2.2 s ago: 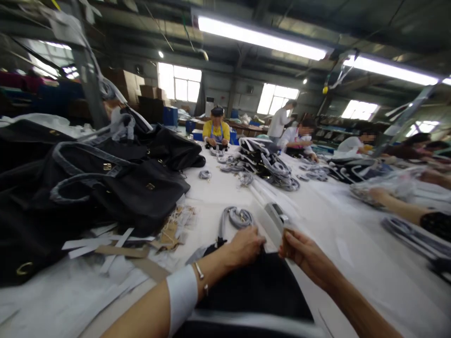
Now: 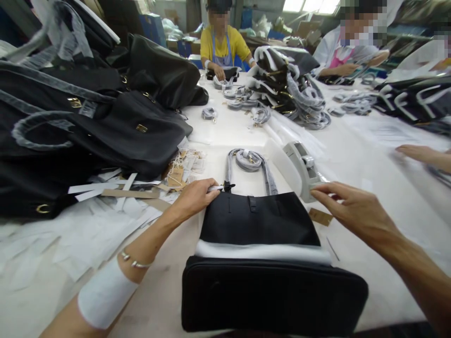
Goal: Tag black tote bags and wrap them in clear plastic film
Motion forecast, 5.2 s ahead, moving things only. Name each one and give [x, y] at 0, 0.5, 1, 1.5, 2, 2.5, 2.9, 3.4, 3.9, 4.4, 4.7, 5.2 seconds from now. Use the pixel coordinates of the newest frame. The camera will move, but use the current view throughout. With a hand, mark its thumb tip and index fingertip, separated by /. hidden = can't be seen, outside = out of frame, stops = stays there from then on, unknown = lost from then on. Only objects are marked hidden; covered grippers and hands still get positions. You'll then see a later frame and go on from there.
black tote bag with plastic-wrapped handles: [264, 253] [255, 249] [256, 249] [250, 245] [254, 247] [252, 246] [252, 245] [246, 243] [246, 242] [244, 240] [244, 238] [249, 239]
plastic-wrapped hang tag with black loop: [221, 188] [232, 180] [231, 178] [229, 180] [228, 180] [228, 177] [226, 184] [224, 181] [227, 181] [226, 178] [222, 173] [235, 168]
left hand: [217, 190]/[218, 189] [228, 176]/[231, 174] [227, 176]/[230, 178] [226, 180]/[229, 180] [224, 176]/[222, 177] [224, 180]/[223, 183] [215, 181]/[219, 180] [217, 182]/[218, 181] [223, 182]/[225, 184] [222, 177]/[221, 182] [224, 174]/[223, 172] [232, 174]/[231, 173]
right hand: [311, 195]/[309, 195] [237, 184]/[238, 186] [234, 173]/[237, 177] [230, 183]/[231, 179] [230, 181]/[230, 181] [231, 184]/[230, 184] [234, 191]/[235, 191] [225, 186]/[229, 188] [229, 184]/[232, 185] [232, 175]/[233, 178] [235, 168]/[239, 170] [238, 167]/[243, 171]

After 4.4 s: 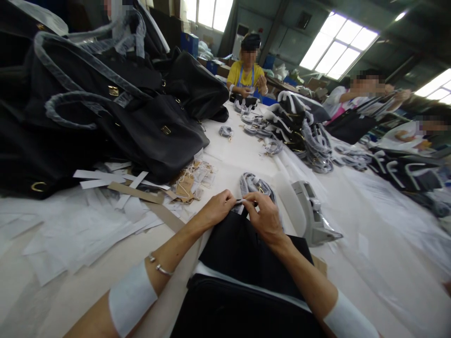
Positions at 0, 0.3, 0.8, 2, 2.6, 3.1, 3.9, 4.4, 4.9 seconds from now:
black tote bag with plastic-wrapped handles: [248, 276] [250, 274] [255, 277] [251, 283] [252, 279] [261, 291] [260, 294] [270, 319] [270, 317]
plastic-wrapped hang tag with black loop: [239, 202] [236, 195] [250, 193] [240, 204] [244, 209] [252, 197] [272, 168] outside [285, 320]
left hand: [235, 199]/[232, 204] [239, 197]/[237, 195] [245, 199]/[244, 198] [234, 200]/[236, 200] [235, 208]/[235, 210] [238, 205]/[235, 210] [240, 200]/[238, 198] [213, 206]/[205, 207] [203, 317]/[205, 278]
right hand: [246, 201]/[246, 204] [251, 194]/[253, 197] [254, 194]/[257, 199] [247, 210]/[249, 213] [239, 213]/[241, 214] [248, 215]/[242, 214] [278, 168]/[280, 178] outside [299, 333]/[295, 327]

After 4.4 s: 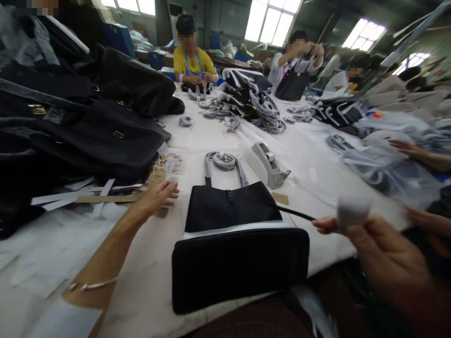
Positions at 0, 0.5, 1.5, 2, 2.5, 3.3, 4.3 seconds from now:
black tote bag with plastic-wrapped handles: [236, 235] [241, 237] [244, 252] [250, 265] [232, 264] [228, 248] [233, 262]
plastic-wrapped hang tag with black loop: [349, 214] [255, 237] [248, 226] [294, 193] [262, 184] [233, 176] [275, 173]
left hand: [181, 184]/[178, 189] [189, 254]/[190, 236] [199, 236]/[198, 220] [317, 234]/[309, 206] [275, 281]/[268, 239] [267, 293]/[270, 255] [251, 260]/[246, 228]
right hand: [343, 222]/[329, 216] [266, 239]/[262, 237] [258, 236]/[254, 230] unknown

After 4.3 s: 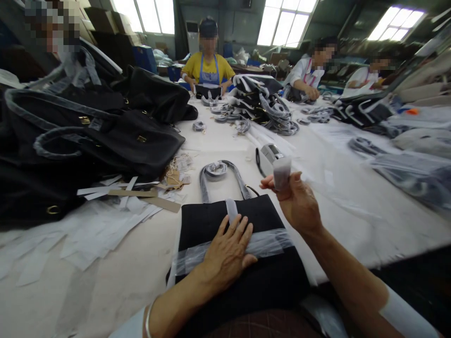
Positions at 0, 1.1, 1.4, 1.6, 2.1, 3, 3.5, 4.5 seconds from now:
black tote bag with plastic-wrapped handles: [238, 258] [242, 259] [242, 259] [242, 259] [242, 256] [241, 248] [241, 251] [239, 254]
plastic-wrapped hang tag with black loop: [280, 173] [260, 195] [264, 199] [283, 205] [259, 191] [267, 190] [278, 197] [232, 186]
left hand: [257, 259]/[253, 227] [255, 193]/[252, 192] [254, 190]/[249, 188] [242, 185]/[237, 182] [246, 196]/[246, 195] [243, 190]/[242, 192] [237, 191]/[237, 188] [228, 190]/[232, 188]
right hand: [293, 174]/[269, 185] [258, 190]/[257, 188] [257, 194]/[256, 194] [268, 192]/[268, 195] [263, 192]/[264, 196] [273, 196]/[267, 191] [275, 200]/[272, 192] [246, 191]/[237, 187]

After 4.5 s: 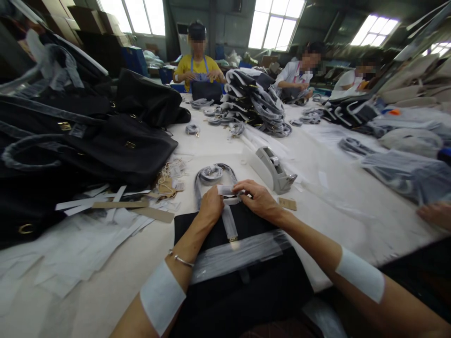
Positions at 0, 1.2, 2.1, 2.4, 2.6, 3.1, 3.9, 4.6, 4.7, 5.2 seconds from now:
plastic-wrapped hang tag with black loop: [228, 192] [230, 191] [230, 186] [231, 187] [233, 186] [234, 187] [235, 190] [240, 192] [241, 191] [244, 192]
left hand: [224, 196]/[228, 193] [230, 192]/[228, 186] [230, 182]/[229, 186] [231, 185]/[231, 188] [231, 185]/[230, 190] [233, 187]/[234, 184] [231, 191]/[234, 193] [233, 190]/[238, 189] [234, 189]/[238, 188] [240, 193]/[241, 192]
right hand: [242, 197]/[233, 193] [234, 195]/[236, 191] [232, 188]/[229, 185] [235, 189]/[231, 188] [238, 184]/[237, 186] [239, 187]/[237, 189] [235, 187]/[234, 185] [245, 193]/[240, 191] [244, 192]/[240, 191] [247, 189]/[246, 191]

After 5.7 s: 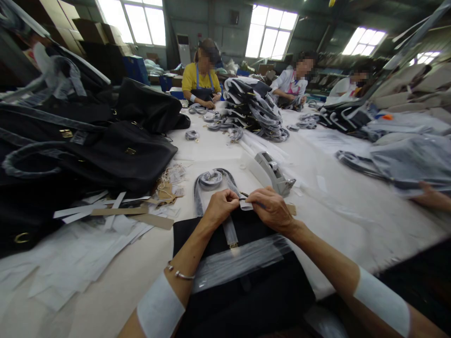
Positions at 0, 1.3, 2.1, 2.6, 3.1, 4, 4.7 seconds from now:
plastic-wrapped hang tag with black loop: [246, 204] [261, 205] [267, 205] [267, 188] [232, 198] [241, 196] [238, 197]
left hand: [239, 202]/[239, 203] [250, 207]/[255, 201] [247, 207]/[255, 201] [234, 196]/[236, 180] [236, 213]/[235, 213] [235, 210]/[233, 210] [237, 208]/[237, 206]
right hand: [252, 201]/[247, 204] [260, 205]/[255, 200] [269, 204]/[270, 201] [268, 193]/[268, 185] [236, 192]/[234, 192] [241, 188]/[242, 191] [240, 197]/[240, 197]

